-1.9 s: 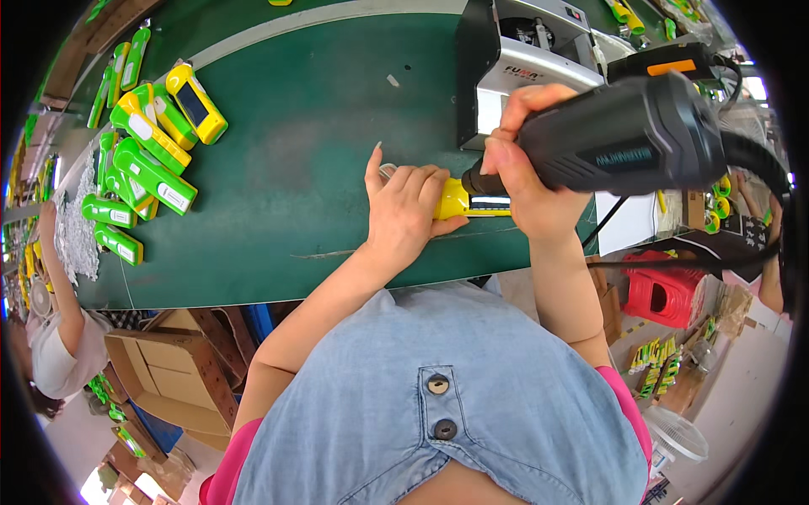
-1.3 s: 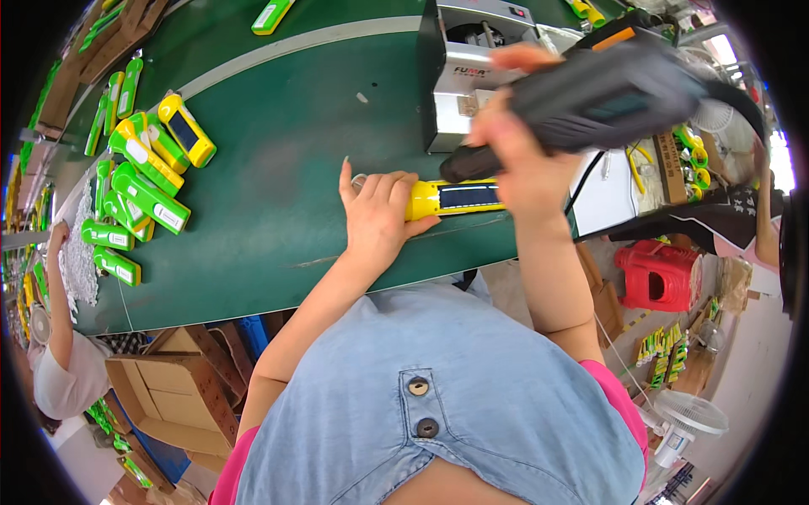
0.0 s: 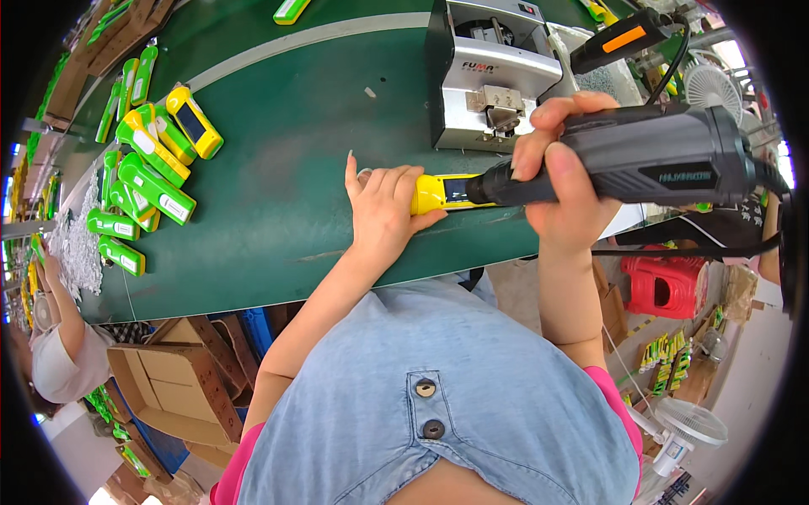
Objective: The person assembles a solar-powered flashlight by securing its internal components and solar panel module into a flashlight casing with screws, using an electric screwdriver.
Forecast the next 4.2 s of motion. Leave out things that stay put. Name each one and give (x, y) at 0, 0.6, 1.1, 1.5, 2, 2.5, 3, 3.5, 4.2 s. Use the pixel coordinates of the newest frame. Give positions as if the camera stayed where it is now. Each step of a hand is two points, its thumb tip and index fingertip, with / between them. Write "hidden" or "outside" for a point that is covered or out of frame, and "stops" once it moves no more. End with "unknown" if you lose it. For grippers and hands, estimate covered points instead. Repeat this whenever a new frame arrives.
black electric screwdriver: (619, 160) (585, 172) (552, 167) (532, 178) (550, 153) (561, 127) (670, 187) (637, 167) (636, 162)
yellow-green solar flashlight: (449, 193) (446, 197) (443, 194) (440, 196) (438, 195) (448, 203) (362, 187) (279, 108) (256, 28)
left hand: (439, 210)/(423, 168) (440, 214)/(423, 171) (436, 208)/(418, 171) (438, 209)/(419, 176) (439, 210)/(423, 173) (433, 214)/(427, 171) (319, 208)/(312, 181) (249, 174)/(245, 133) (250, 45)/(234, 53)
right hand: (555, 143)/(579, 87) (510, 164)/(524, 132) (447, 193)/(474, 117) (443, 191)/(470, 139) (446, 173)/(478, 115) (481, 142)/(523, 70) (641, 167)/(676, 115) (601, 163)/(631, 105) (595, 165)/(621, 112)

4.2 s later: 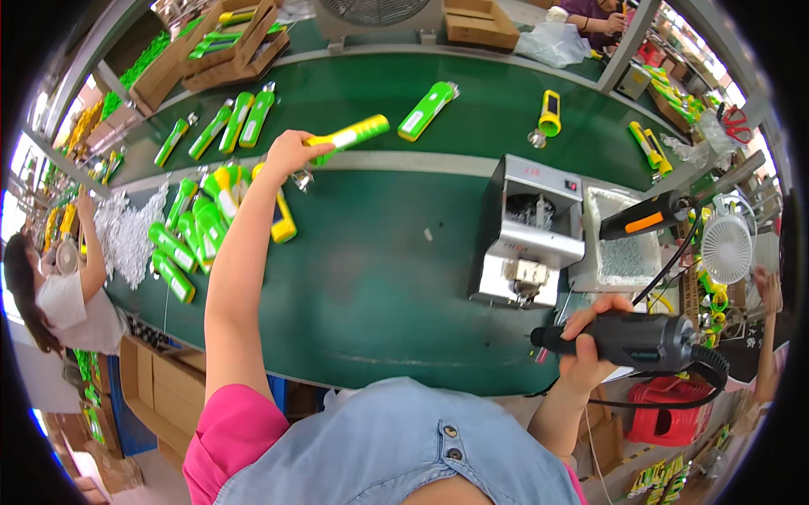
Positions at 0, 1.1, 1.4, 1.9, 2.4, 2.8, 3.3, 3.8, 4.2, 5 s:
black electric screwdriver: (619, 340) (629, 370) (644, 363) (648, 315) (635, 285) (638, 293) (618, 302) (592, 305) (566, 322) (637, 338)
yellow-green solar flashlight: (344, 138) (401, 126) (401, 126) (401, 126) (401, 126) (401, 126) (401, 126) (401, 126) hidden hidden
yellow-green solar flashlight: (427, 110) (407, 244) (412, 320) (415, 328) (422, 330) (435, 334) stops
left hand: (336, 148)/(319, 146) (391, 267)/(417, 221) (419, 334)/(432, 304) (428, 322)/(436, 303) (455, 351)/(458, 318) (468, 351)/(471, 321) stops
right hand: (582, 342)/(621, 293) (591, 363)/(633, 319) (607, 345)/(649, 305) (615, 290)/(652, 257) (599, 268)/(627, 229) (595, 272)/(622, 233) (569, 292)/(596, 250) (540, 297)/(566, 262) (507, 309)/(537, 274) (616, 313)/(651, 263)

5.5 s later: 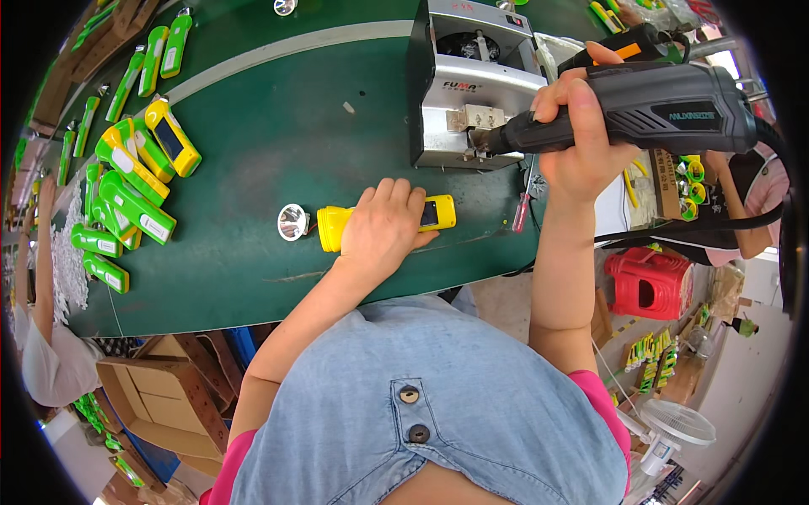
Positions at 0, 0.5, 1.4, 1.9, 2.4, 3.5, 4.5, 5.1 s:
black electric screwdriver: (626, 114) (613, 181) (550, 257) (551, 230) (657, 181) (571, 153) (535, 121) (542, 169)
yellow-green solar flashlight: (387, 221) (387, 219) (389, 223) (389, 223) (393, 215) (441, 214) stops
left hand: (429, 234)/(424, 196) (428, 233)/(424, 195) (429, 234)/(424, 198) (431, 233)/(424, 199) (439, 230)/(431, 193) (414, 231)/(404, 191) stops
right hand: (582, 89)/(594, 46) (560, 156)/(581, 109) (476, 228)/(555, 167) (478, 212)/(508, 190) (635, 148)/(658, 95) (502, 144)/(523, 84) (438, 152)/(462, 87) (439, 169)/(462, 141)

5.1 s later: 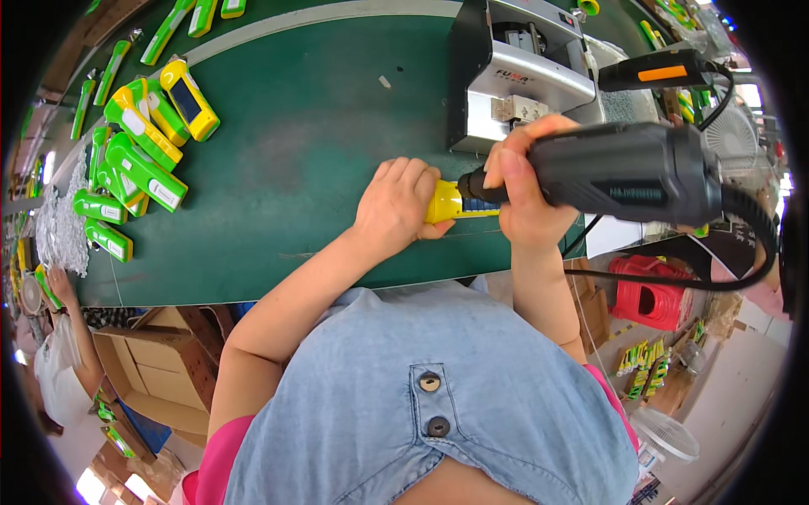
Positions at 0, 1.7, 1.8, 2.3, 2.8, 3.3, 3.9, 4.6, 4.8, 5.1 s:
black electric screwdriver: (600, 174) (698, 219) (691, 198) (652, 128) (652, 128) (652, 128) (696, 160) (690, 149) (677, 115) (660, 210)
yellow-green solar flashlight: (465, 201) (469, 208) (452, 201) (447, 210) (449, 209) (425, 229) (427, 208) (479, 204) (476, 196) (476, 194)
left hand: (445, 221)/(439, 176) (421, 199)/(441, 180) (421, 218)/(439, 196) (419, 260)/(441, 232) (424, 257)/(444, 229) (369, 215)/(381, 196) (397, 224)/(406, 178) (457, 229)/(470, 186) (450, 219)/(459, 170) (442, 211)/(452, 170)
right hand: (488, 156)/(516, 131) (668, 212)/(703, 202) (643, 221)/(691, 226) (451, 272)/(461, 228) (461, 271)/(460, 230) (530, 241)/(602, 193) (635, 114)/(660, 66) (622, 101)/(637, 69) (612, 81)/(619, 50) (589, 170)/(615, 123)

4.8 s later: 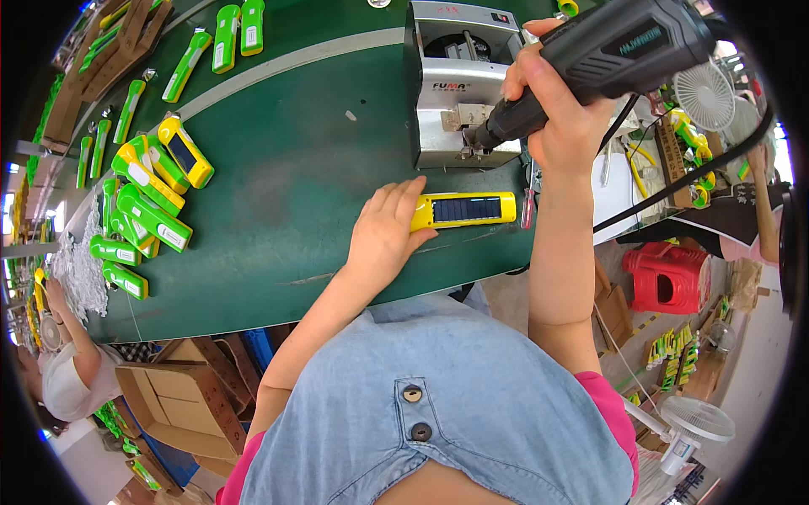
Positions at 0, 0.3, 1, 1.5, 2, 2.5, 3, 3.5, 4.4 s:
black electric screwdriver: (594, 69) (588, 174) (539, 208) (526, 185) (533, 178) (676, 229) (623, 202) (635, 167) (636, 115)
yellow-green solar flashlight: (455, 210) (453, 208) (447, 210) (446, 210) (444, 209) (427, 206) (342, 6) outside outside
yellow-green solar flashlight: (252, 25) (252, 25) (252, 25) (252, 25) (252, 25) (252, 25) (252, 25) (278, 9) (365, 216)
left hand: (431, 235)/(429, 187) (424, 229)/(424, 188) (429, 227)/(426, 189) (430, 228)/(426, 192) (426, 223)/(424, 185) (384, 227)/(382, 184) (355, 26)/(322, 22) (292, 23)/(308, 16) (406, 233)/(395, 187)
right hand: (535, 63)/(540, 30) (523, 157)/(543, 103) (449, 198)/(486, 120) (429, 208)/(465, 146) (459, 174)/(493, 116) (614, 183)/(651, 139) (573, 220)/(600, 140) (607, 191)/(613, 138) (577, 88)/(599, 48)

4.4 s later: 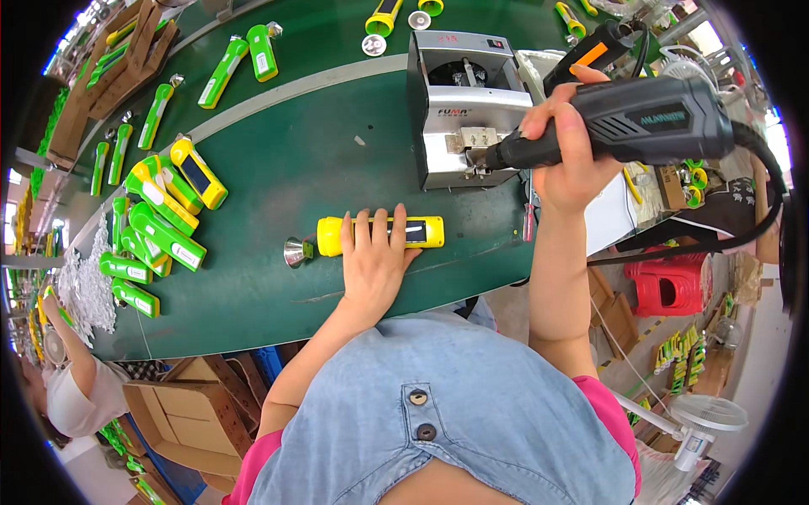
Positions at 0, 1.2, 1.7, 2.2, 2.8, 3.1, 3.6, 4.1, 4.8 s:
black electric screwdriver: (616, 126) (560, 158) (529, 161) (541, 177) (606, 128) (593, 104) (579, 219) (570, 215) (555, 249)
yellow-green solar flashlight: (380, 234) (393, 238) stops
left hand: (414, 251)/(403, 207) (439, 257)/(417, 227) stops
right hand: (565, 106)/(583, 68) (497, 164)/(512, 114) (453, 202)/(514, 103) (454, 194)/(480, 153) (563, 101)/(588, 61) (539, 87)/(560, 51) (516, 214)/(549, 150) (497, 216)/(533, 160) (460, 243)/(490, 202)

